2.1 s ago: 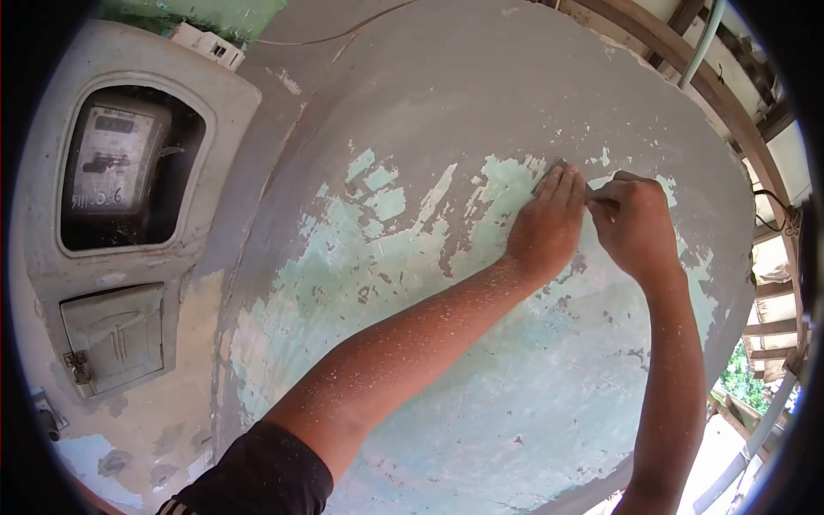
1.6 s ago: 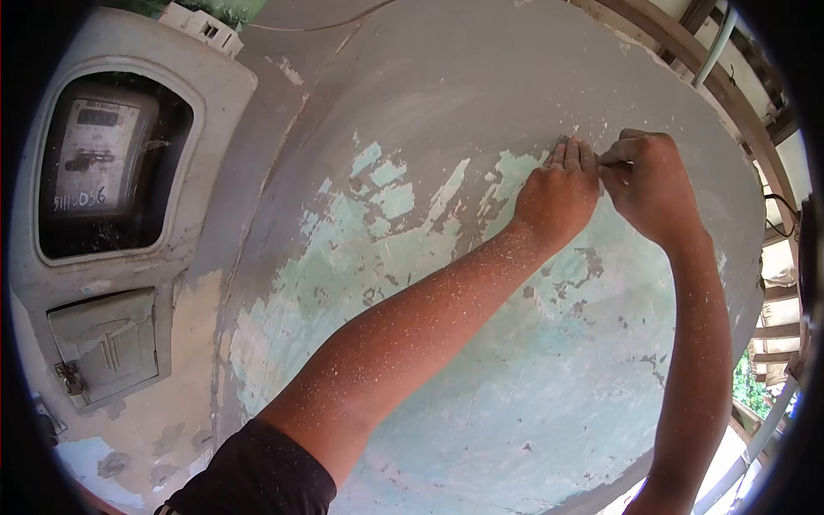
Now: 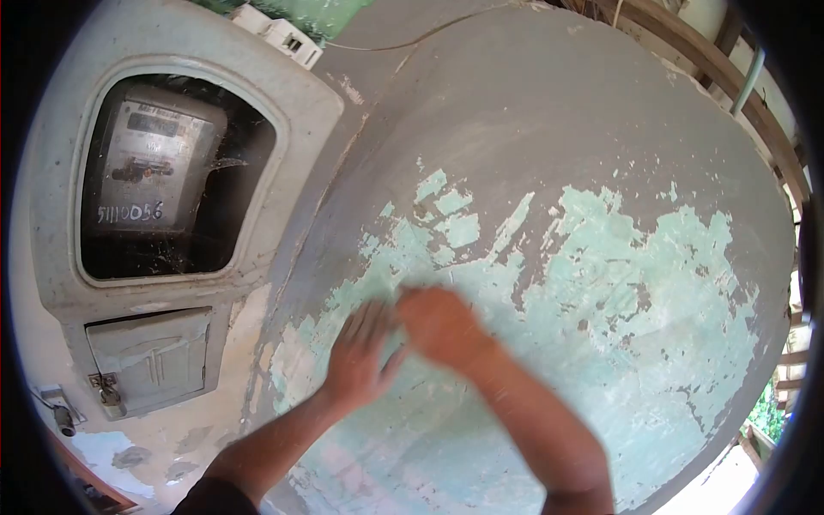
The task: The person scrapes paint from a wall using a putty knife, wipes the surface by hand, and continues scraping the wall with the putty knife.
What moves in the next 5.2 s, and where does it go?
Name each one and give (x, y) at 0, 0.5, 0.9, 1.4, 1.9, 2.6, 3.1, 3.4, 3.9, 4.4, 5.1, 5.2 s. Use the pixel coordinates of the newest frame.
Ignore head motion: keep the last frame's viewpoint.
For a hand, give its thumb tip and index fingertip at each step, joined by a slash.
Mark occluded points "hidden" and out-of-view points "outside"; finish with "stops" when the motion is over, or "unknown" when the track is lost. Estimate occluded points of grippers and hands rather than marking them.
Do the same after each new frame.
metal putty knife with orange handle: (393, 315) (408, 402) (419, 455) (430, 503) (422, 454) (421, 420) (421, 424) (417, 421) (413, 383) (427, 407) (434, 395) (437, 374)

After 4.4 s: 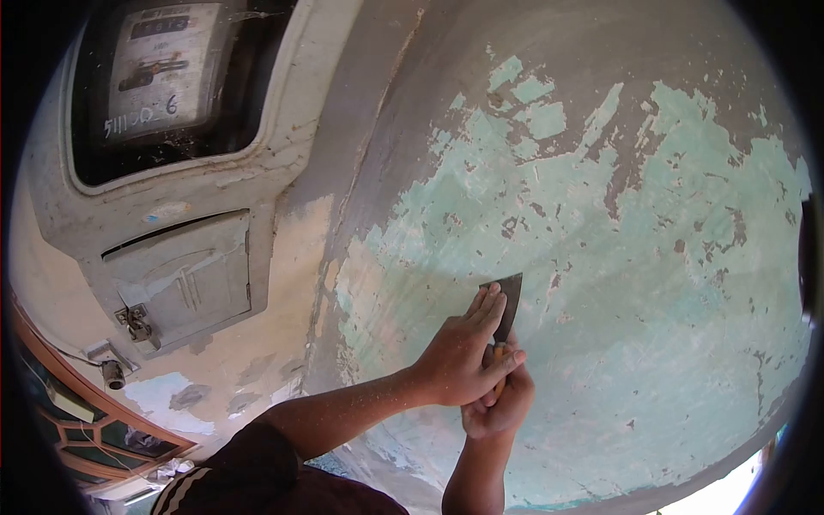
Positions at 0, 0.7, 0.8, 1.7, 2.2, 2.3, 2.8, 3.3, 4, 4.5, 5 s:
metal putty knife with orange handle: (502, 328) (512, 315) (517, 289) (530, 343) (474, 323) (469, 319) (466, 336) (463, 320) (387, 425) (392, 427) (387, 379)
left hand: (519, 351)/(496, 283) (522, 352)/(512, 279) (532, 327)/(518, 251) (544, 371)/(528, 304) (491, 344)/(462, 289) (487, 340)/(458, 284) (486, 351)/(457, 300) (484, 346)/(452, 293) (390, 421)/(386, 420) (398, 434)/(381, 402) (398, 392)/(391, 357)
right hand: (516, 344)/(497, 321) (523, 333)/(503, 317) (525, 313)/(505, 292) (540, 358)/(520, 329) (490, 338)/(467, 322) (483, 334)/(461, 318) (481, 346)/(456, 326) (467, 343)/(456, 322) (379, 452)/(393, 428) (382, 450)/(411, 426) (505, 464)/(533, 443)

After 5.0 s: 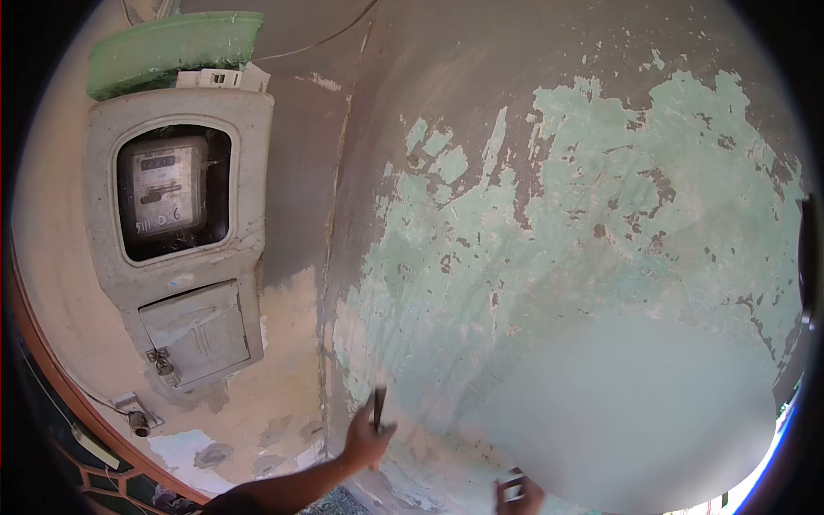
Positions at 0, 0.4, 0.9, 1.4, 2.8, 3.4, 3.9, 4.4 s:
metal putty knife with orange handle: (379, 415) (443, 235) (450, 232) (454, 203) (454, 227) (448, 242) (422, 303) (306, 487)
left hand: (390, 425)/(380, 395) (448, 256)/(442, 213) (459, 249)/(454, 213) (463, 217)/(457, 179) (435, 260)/(460, 206) (433, 280)/(459, 236) (424, 327)/(427, 281) (303, 475)/(312, 474)
right hand: (502, 480)/(524, 455) (686, 364)/(704, 341) (667, 367)/(676, 348) (668, 368)/(676, 350) (675, 373)/(681, 360) (671, 380)/(675, 370) (677, 383)/(680, 370) (597, 258)/(636, 200)

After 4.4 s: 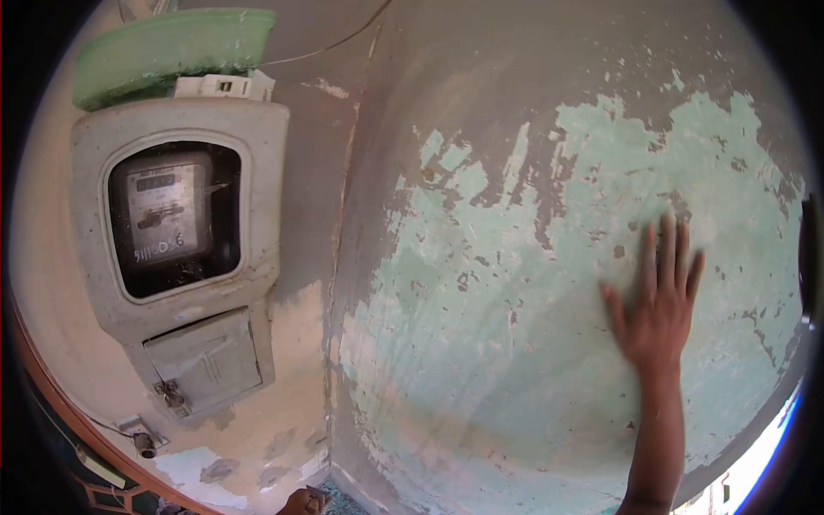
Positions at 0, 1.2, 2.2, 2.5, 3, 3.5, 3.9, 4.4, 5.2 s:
metal putty knife with orange handle: (315, 500) (352, 399) (469, 235) (473, 225) (484, 259) (522, 258) (527, 260) (516, 223) (525, 136)
left hand: (312, 489)/(321, 487) (360, 411)/(355, 382) (451, 280)/(463, 228) (457, 271)/(467, 218) (460, 300)/(478, 248) (496, 307)/(513, 257) (502, 307)/(516, 253) (491, 271)/(505, 214) (499, 164)/(502, 125)
right hand: (616, 278)/(655, 223) (447, 265)/(435, 225) (688, 74)/(698, 42) (690, 77)/(699, 44) unknown

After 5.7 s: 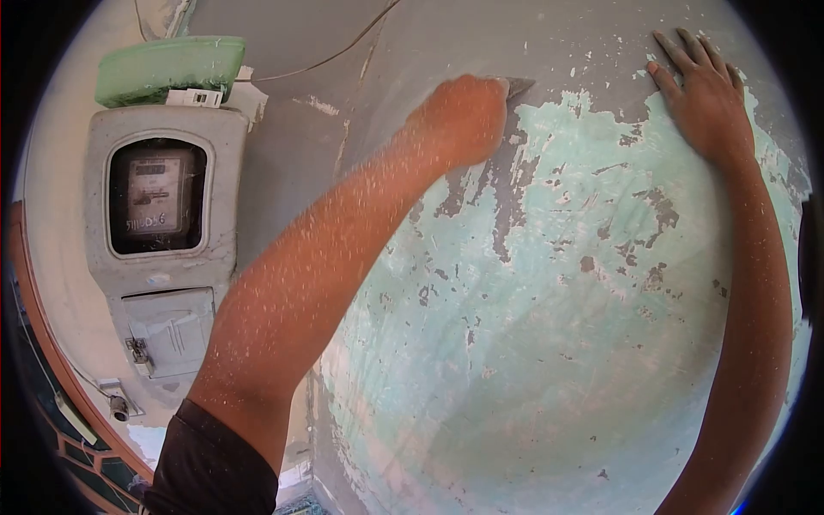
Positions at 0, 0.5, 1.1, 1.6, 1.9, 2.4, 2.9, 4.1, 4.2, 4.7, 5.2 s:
metal putty knife with orange handle: (507, 97) (508, 201) (408, 375) (320, 456) (434, 285) (478, 198) (482, 238) (486, 281) (469, 319) (486, 228) (495, 202)
left hand: (476, 118)/(486, 94) (461, 211)/(483, 184) (405, 402)/(404, 356) (334, 478)/(332, 458) (408, 341)/(424, 285) (445, 260)/(466, 199) (447, 292)/(470, 230) (449, 338)/(469, 280) (435, 371)/(456, 320) (458, 285)/(471, 229) (460, 250)/(488, 197)

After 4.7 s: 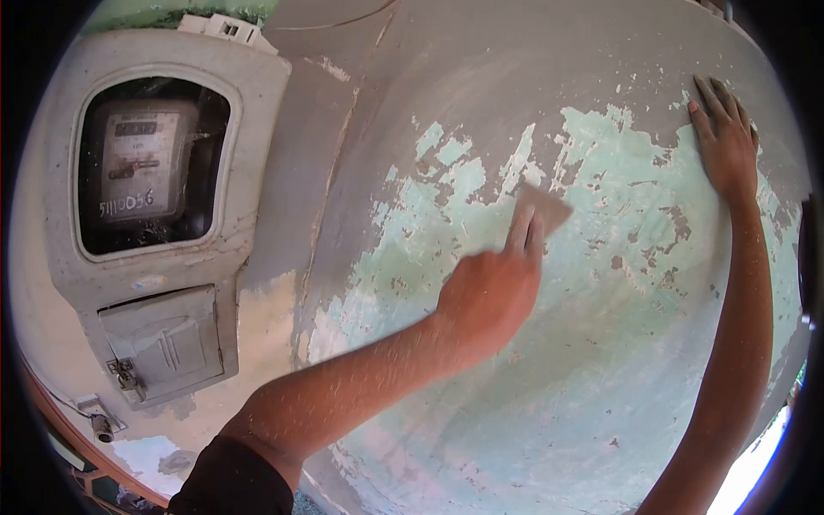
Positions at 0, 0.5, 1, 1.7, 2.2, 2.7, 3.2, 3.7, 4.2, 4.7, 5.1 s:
metal putty knife with orange handle: (533, 223) (547, 199) (548, 190) (556, 147) (547, 183) (541, 181) (535, 178) (536, 188) (551, 158) (549, 197) (544, 178)
left hand: (502, 276)/(517, 222) (511, 243)/(538, 193) (513, 236)/(536, 179) (533, 191)/(535, 161) (518, 223)/(529, 180) (508, 219)/(529, 172) (507, 215)/(522, 165) (509, 224)/(522, 182) (526, 193)/(538, 152) (519, 240)/(538, 187) (516, 212)/(533, 163)

